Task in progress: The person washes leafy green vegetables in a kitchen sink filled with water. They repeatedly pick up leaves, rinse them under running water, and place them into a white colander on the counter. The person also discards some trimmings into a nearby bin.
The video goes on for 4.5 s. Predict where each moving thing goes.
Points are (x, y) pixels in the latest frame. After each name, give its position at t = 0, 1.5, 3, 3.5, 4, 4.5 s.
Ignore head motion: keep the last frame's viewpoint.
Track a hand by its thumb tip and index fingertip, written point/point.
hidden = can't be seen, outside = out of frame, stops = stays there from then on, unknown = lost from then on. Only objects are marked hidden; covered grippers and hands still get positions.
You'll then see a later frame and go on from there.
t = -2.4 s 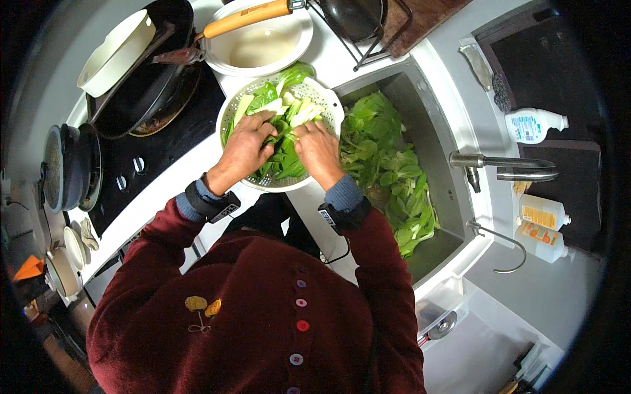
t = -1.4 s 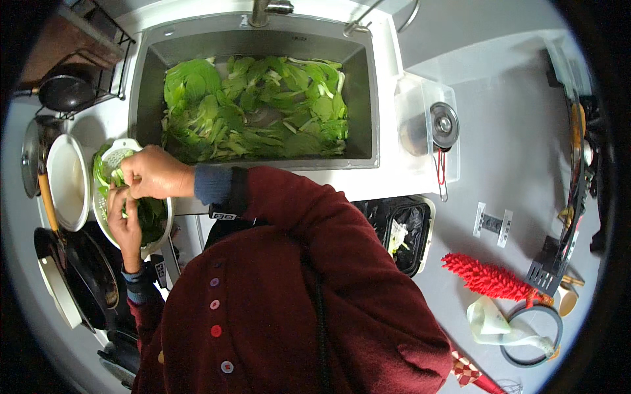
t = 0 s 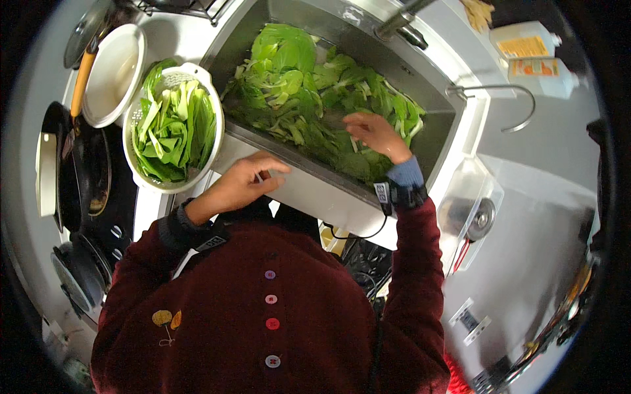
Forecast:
bunch of long bok choy leaves: hidden (328, 102) (313, 121) (318, 125) (319, 125) (324, 126)
pale stem trimming: hidden hidden (323, 91) (331, 85) (332, 84) (376, 81)
left hand: (280, 184)/(288, 172) (318, 103)/(313, 93) (312, 105)/(310, 114) (332, 99)/(329, 108) (332, 95)/(330, 106) (341, 85)/(351, 86)
right hand: (350, 131)/(347, 124) (325, 92)/(325, 93) (326, 87)/(323, 90) (339, 77)/(330, 90) (334, 78)/(330, 87) (383, 82)/(375, 83)

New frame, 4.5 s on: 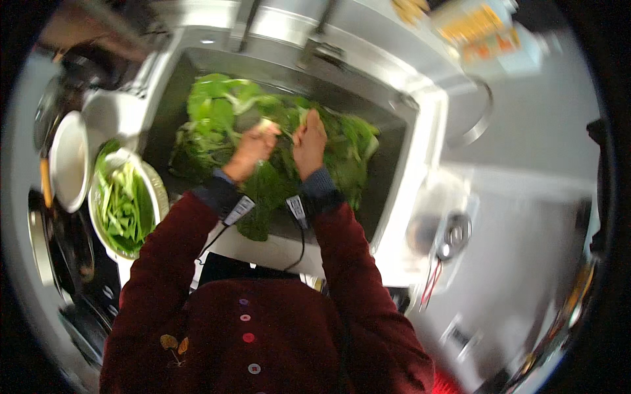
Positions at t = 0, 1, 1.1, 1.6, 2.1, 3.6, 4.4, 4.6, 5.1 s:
bunch of long bok choy leaves: (259, 177) (261, 190) (261, 190) (249, 186) (257, 194) (247, 165) (256, 159) (240, 156) (249, 164)
pale stem trimming: (304, 116) (373, 316) (368, 315) hidden hidden hidden hidden hidden hidden
left hand: (268, 131)/(279, 129) (280, 150)/(287, 149) (281, 149)/(287, 149) (267, 139)/(275, 140) (294, 162)/(301, 163) (239, 136)/(239, 138) (252, 124)/(255, 128) (231, 124)/(237, 126) (245, 136)/(251, 138)
right hand: (313, 114)/(305, 118) (382, 315)/(388, 320) (378, 302)/(379, 303) (424, 254)/(427, 250) (363, 213)/(371, 194) (280, 133)/(278, 121) (267, 147)/(263, 136) (279, 150)/(277, 135) (285, 141)/(286, 139)

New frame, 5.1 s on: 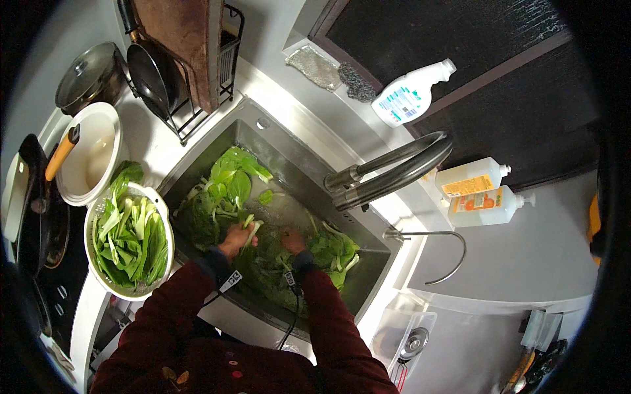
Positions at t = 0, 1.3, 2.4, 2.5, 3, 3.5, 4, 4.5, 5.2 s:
bunch of long bok choy leaves: (248, 248) (233, 247) (268, 251) (268, 250) (261, 249) (238, 244) (257, 247) (263, 247) (246, 246)
left hand: (254, 223)/(256, 226) (241, 224)/(238, 219) (282, 249)/(283, 240) (282, 250)/(281, 241) (278, 233)/(278, 230) (248, 221)/(248, 222) (271, 237)/(268, 231) (274, 243)/(267, 231) (255, 235)/(251, 229)
right hand: (279, 235)/(280, 233) (252, 244)/(254, 237) (295, 249)/(296, 243) (297, 236)/(294, 233) (276, 223)/(273, 220) (278, 264)/(282, 259) (278, 236)/(278, 231) (272, 232)/(274, 235) (277, 253)/(276, 249)

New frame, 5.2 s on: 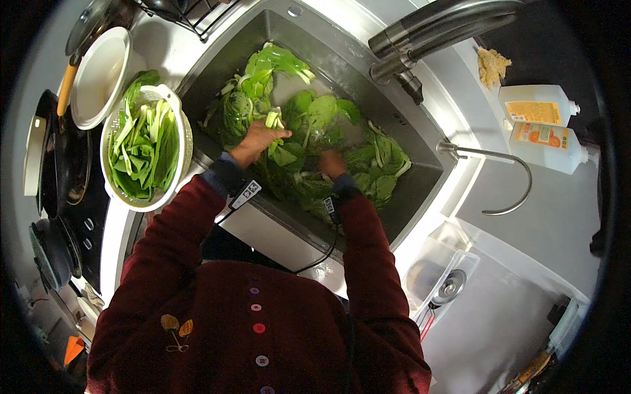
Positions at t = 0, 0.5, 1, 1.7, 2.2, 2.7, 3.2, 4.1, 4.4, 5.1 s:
bunch of long bok choy leaves: (278, 145) (278, 147) (306, 156) (299, 157) (293, 160) (292, 158) (112, 158) (141, 150) stops
bunch of white-stemmed bok choy leaves: hidden hidden hidden hidden hidden hidden (351, 167) (337, 162) (304, 161) (282, 146)
left hand: (289, 132)/(285, 126) (286, 140)/(282, 135) (324, 146)/(324, 139) (306, 143)/(309, 137) (305, 131)/(301, 131) (306, 131)/(299, 128) (116, 92)/(124, 85) (187, 151)/(185, 125) (312, 155)/(311, 152) (298, 136)/(296, 148)
right hand: (318, 158)/(318, 155) (325, 173)/(328, 173) (330, 145)/(328, 140) (326, 130)/(331, 127) (323, 145)/(321, 140) (335, 174)/(339, 166) (345, 163)/(346, 161) (340, 150)/(340, 146) (300, 166)/(304, 161) (345, 149)/(348, 143)

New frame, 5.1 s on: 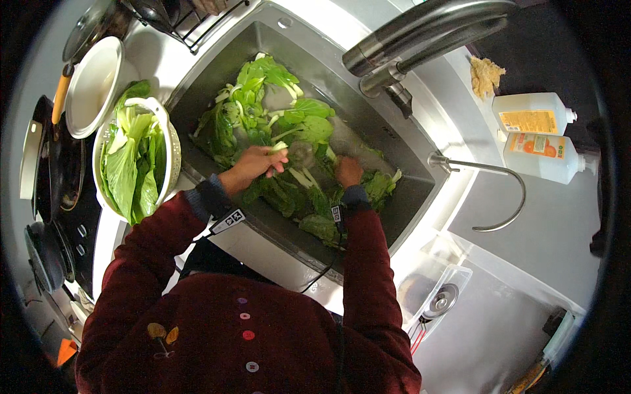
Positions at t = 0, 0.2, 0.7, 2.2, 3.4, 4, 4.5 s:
bunch of white-stemmed bok choy leaves: (270, 160) (283, 158) (285, 155) (283, 153) (288, 165) (277, 162) (284, 169)
left hand: (286, 150)/(284, 161) (302, 154)/(301, 153) (295, 144)/(298, 147) (306, 147)/(303, 146) (300, 164)/(294, 165) (293, 155)/(294, 159) (300, 151)/(308, 160)
right hand: (336, 162)/(339, 156) (329, 157)/(335, 147) (302, 149)/(315, 132) (317, 172)/(312, 168) (335, 153)/(328, 149) (343, 157)/(342, 160) (302, 207)/(294, 202)

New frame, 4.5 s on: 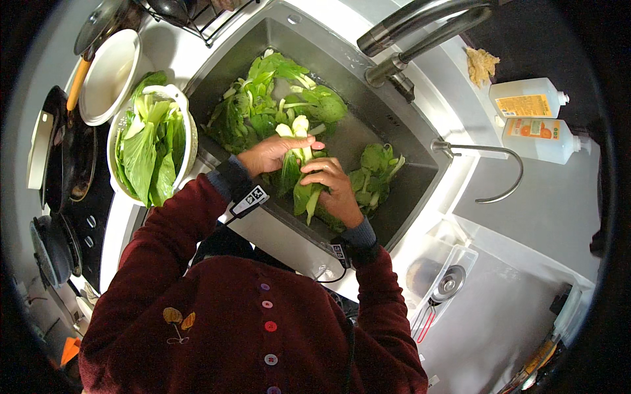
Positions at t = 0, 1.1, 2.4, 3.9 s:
left hand: (312, 136)/(319, 145) (309, 158)/(309, 158) (300, 148)/(297, 149) (305, 141)/(301, 144)
right hand: (315, 188)/(308, 182) (318, 147)/(321, 146) (322, 161)/(327, 155) (306, 154)/(311, 142)

